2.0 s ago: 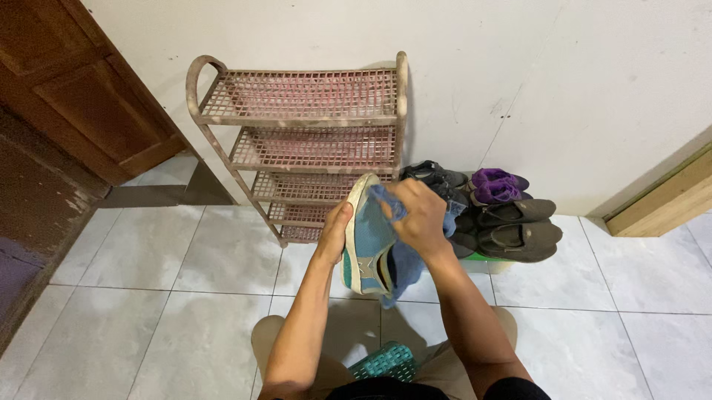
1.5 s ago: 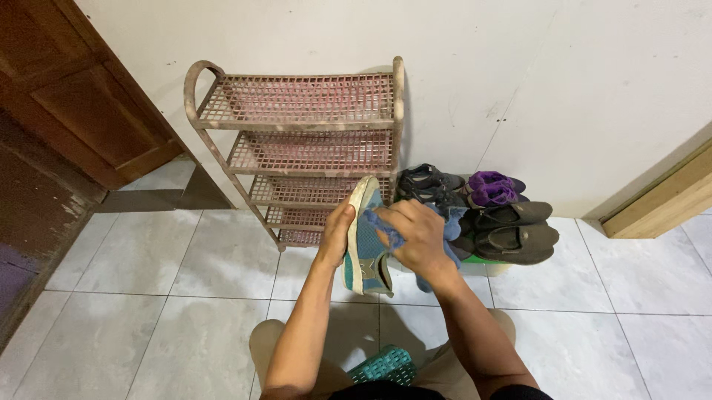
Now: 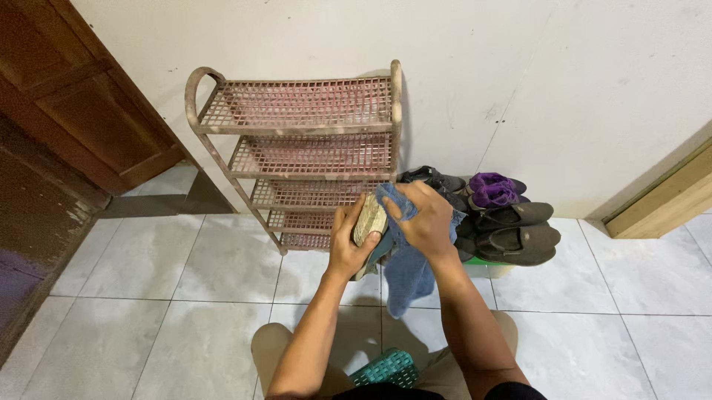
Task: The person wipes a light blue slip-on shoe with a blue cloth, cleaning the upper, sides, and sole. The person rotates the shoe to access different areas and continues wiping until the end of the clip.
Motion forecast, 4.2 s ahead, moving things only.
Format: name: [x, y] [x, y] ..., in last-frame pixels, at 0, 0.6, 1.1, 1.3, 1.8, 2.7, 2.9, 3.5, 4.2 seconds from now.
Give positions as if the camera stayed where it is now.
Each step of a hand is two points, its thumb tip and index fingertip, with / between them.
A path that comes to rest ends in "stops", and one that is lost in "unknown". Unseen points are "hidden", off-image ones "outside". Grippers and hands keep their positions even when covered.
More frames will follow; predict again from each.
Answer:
blue cloth: [408, 258] [412, 263] [416, 256] [433, 256] [438, 255] [412, 264] [406, 257] [415, 261] [414, 256]
left hand: [381, 234]/[363, 196] [396, 246]/[374, 196] [392, 241]/[362, 196] [395, 247]/[375, 202] [396, 252]/[373, 203] [385, 234]/[361, 193] [383, 236]/[362, 195] [368, 233]/[359, 193] [353, 229]/[355, 195]
right hand: [384, 199]/[395, 186] [390, 194]/[396, 187] [394, 235]/[396, 214] [389, 223]/[395, 203] [403, 208]/[407, 189] [388, 230]/[389, 213] [385, 221]/[390, 205] [378, 220]/[381, 201] [387, 213]/[391, 196]

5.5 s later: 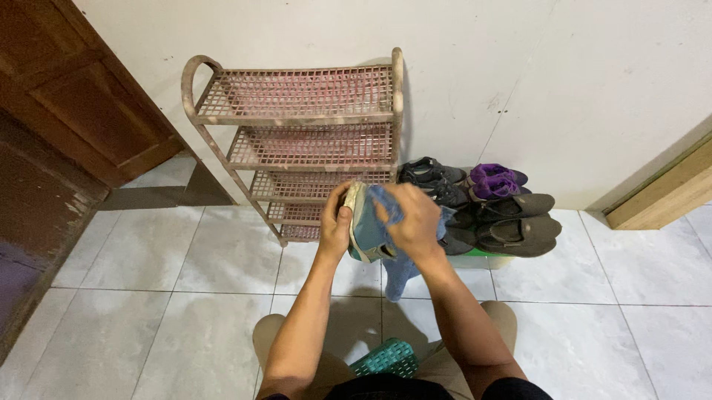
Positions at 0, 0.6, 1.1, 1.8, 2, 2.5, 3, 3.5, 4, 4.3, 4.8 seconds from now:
light blue slip-on shoe: [366, 224] [363, 218] [364, 221] [366, 219] [361, 214] [361, 213] [362, 212] [357, 211] [357, 206] [361, 205] [376, 202]
blue cloth: [400, 250] [403, 242] [410, 261] [403, 257] [408, 261] [403, 259] [401, 260] [403, 246] [405, 265] [404, 258] [399, 251]
left hand: [345, 210]/[350, 183] [344, 204]/[350, 180] [341, 202]/[345, 180] [347, 197]/[346, 178] [340, 191]/[341, 175] [342, 191]/[342, 173] [337, 192]/[336, 175] [324, 196]/[326, 175] [326, 211]/[323, 175] [342, 223]/[331, 178] [330, 192]/[368, 198]
right hand: [376, 204]/[384, 187] [366, 235]/[364, 216] [384, 215]/[390, 200] [390, 196]/[398, 184] [381, 220]/[387, 205] [378, 209]/[387, 197] [372, 233]/[380, 217] [397, 195]/[407, 185] [401, 219]/[395, 215] [395, 206]/[386, 201] [396, 213]/[399, 208]

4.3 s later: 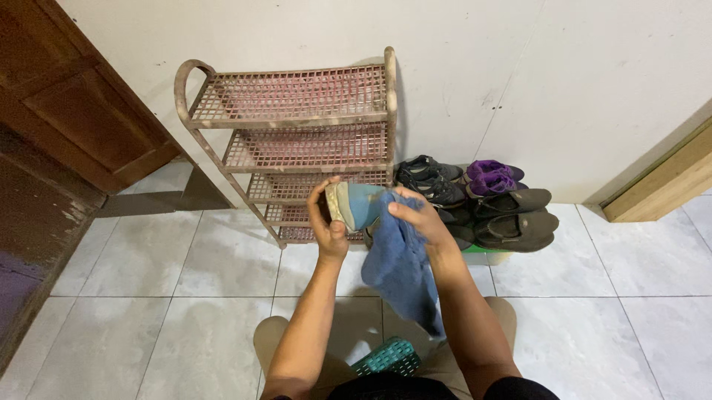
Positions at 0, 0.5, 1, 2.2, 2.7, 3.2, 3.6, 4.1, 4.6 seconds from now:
light blue slip-on shoe: [356, 207] [371, 203] [364, 193] [348, 179] [358, 171] [354, 190] [353, 191] [360, 202] [358, 207]
blue cloth: [400, 258] [395, 252] [411, 249] [404, 258] [409, 260] [409, 264] [409, 260] [437, 254] [427, 217]
left hand: [338, 225]/[326, 180] [325, 194]/[364, 199] [342, 218]/[352, 179] [330, 185]/[347, 175] [336, 181]/[313, 155] [363, 182]/[356, 185] [366, 174]/[370, 157] [367, 181]/[375, 182] [365, 184]/[376, 183]
right hand: [390, 207]/[381, 201] [392, 213]/[394, 208] [395, 216]/[397, 209] [386, 215]/[385, 199] [389, 221]/[383, 215] [386, 228]/[381, 220] [388, 228]/[382, 221] [392, 213]/[383, 198] [381, 219]/[359, 205]

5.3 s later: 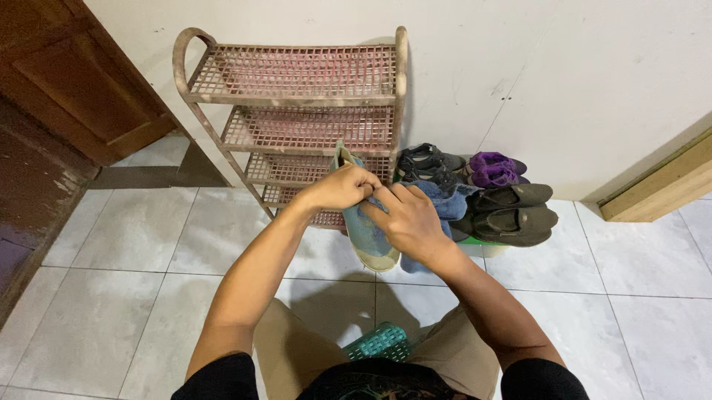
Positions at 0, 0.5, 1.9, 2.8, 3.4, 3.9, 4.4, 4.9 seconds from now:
light blue slip-on shoe: [364, 214] [363, 211] [351, 187] [366, 199] [361, 192] [364, 189] [363, 199] [367, 192]
blue cloth: [438, 217] [418, 246] [423, 264] [412, 232] [400, 243] [406, 234] [410, 235] [406, 252]
left hand: [370, 192]/[379, 191] [371, 191]/[382, 191] [343, 166]/[353, 162] [371, 190]/[374, 164] [366, 191]/[371, 168] [366, 185]/[370, 162] [363, 191]/[372, 171] [366, 194]/[374, 172]
right hand: [382, 219]/[364, 207] [401, 240]/[374, 231] [405, 213]/[406, 200] [416, 161]/[422, 152] [397, 177]/[403, 167] [384, 206]/[385, 191] [415, 171]/[424, 161] [386, 206]/[390, 194]

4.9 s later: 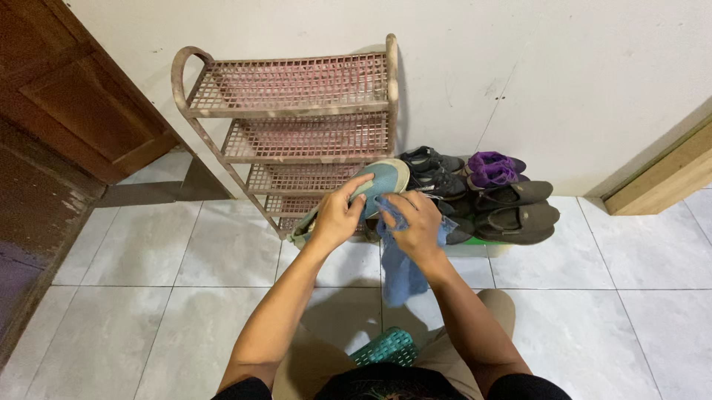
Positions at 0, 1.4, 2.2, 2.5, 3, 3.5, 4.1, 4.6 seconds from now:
light blue slip-on shoe: [363, 197] [347, 199] [337, 196] [339, 197] [336, 197] [338, 198] [342, 193] [357, 189]
blue cloth: [403, 253] [413, 229] [411, 239] [418, 231] [405, 240] [419, 239] [414, 236] [401, 243]
left hand: [362, 198]/[369, 177] [360, 207]/[370, 184] [359, 212]/[367, 202] [361, 214]/[369, 203] [360, 216]/[369, 205] [369, 223]/[377, 212] [351, 205]/[356, 199] [351, 194]/[353, 188]
right hand: [381, 209]/[384, 197] [414, 168]/[421, 159] [394, 180]/[400, 168] [402, 180]/[411, 171] [393, 183]/[399, 172] [392, 184]/[398, 173] [403, 188]/[410, 176] [391, 183]/[397, 175]

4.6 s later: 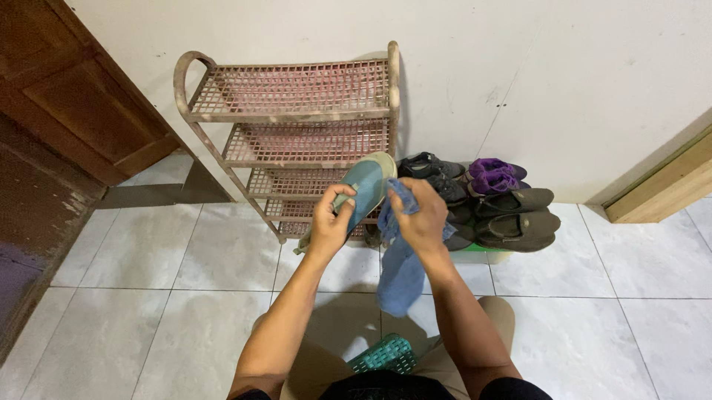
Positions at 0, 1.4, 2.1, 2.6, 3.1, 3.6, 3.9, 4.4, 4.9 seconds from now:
light blue slip-on shoe: [358, 196] [353, 195] [334, 189] [334, 191] [337, 199] [342, 206] [343, 208] [347, 207] [356, 204]
blue cloth: [402, 251] [398, 239] [398, 252] [384, 256] [392, 240] [382, 239] [398, 240] [394, 245] [407, 265]
left hand: [352, 201]/[354, 195] [335, 189]/[330, 180] [311, 185]/[312, 168] [308, 185]/[310, 170] [312, 193]/[315, 177] [315, 193]/[323, 186] [322, 204]/[328, 191] [321, 196]/[328, 182] [329, 183]/[345, 175]
right hand: [392, 191]/[398, 183] [384, 185]/[390, 175] [374, 207]/[377, 191] [358, 229]/[360, 215] [374, 201]/[376, 184] [371, 185]/[377, 174] [377, 188]/[379, 175] [379, 198]/[378, 190] [382, 223]/[381, 222]

